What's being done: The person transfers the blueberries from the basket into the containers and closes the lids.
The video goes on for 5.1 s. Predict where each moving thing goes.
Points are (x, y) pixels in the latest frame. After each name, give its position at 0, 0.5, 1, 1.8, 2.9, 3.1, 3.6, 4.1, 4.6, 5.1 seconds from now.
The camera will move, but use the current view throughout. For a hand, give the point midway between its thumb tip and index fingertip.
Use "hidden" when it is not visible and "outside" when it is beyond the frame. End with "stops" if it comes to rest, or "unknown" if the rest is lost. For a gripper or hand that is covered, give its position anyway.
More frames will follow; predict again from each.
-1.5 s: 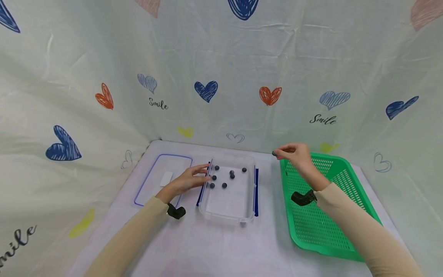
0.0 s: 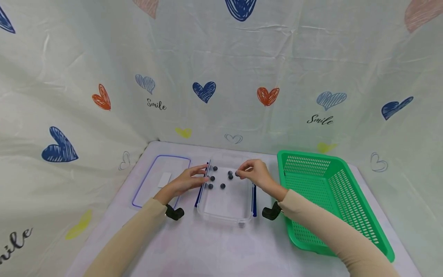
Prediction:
right hand: (235, 174) (232, 178) (236, 175) (260, 159) (284, 157) (286, 159) (287, 164) (285, 168) (284, 170) (284, 172)

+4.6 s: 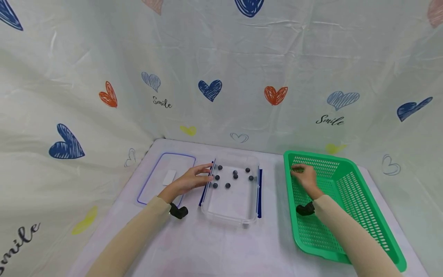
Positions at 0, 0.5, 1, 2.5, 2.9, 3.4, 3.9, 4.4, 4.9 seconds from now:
dark blueberry: hidden hidden hidden (301, 165) (300, 162) (294, 157) (279, 157) (262, 163) (248, 170)
right hand: (291, 171) (291, 174) (291, 174) (301, 164) (300, 161) (293, 157) (278, 157) (262, 163) (249, 172)

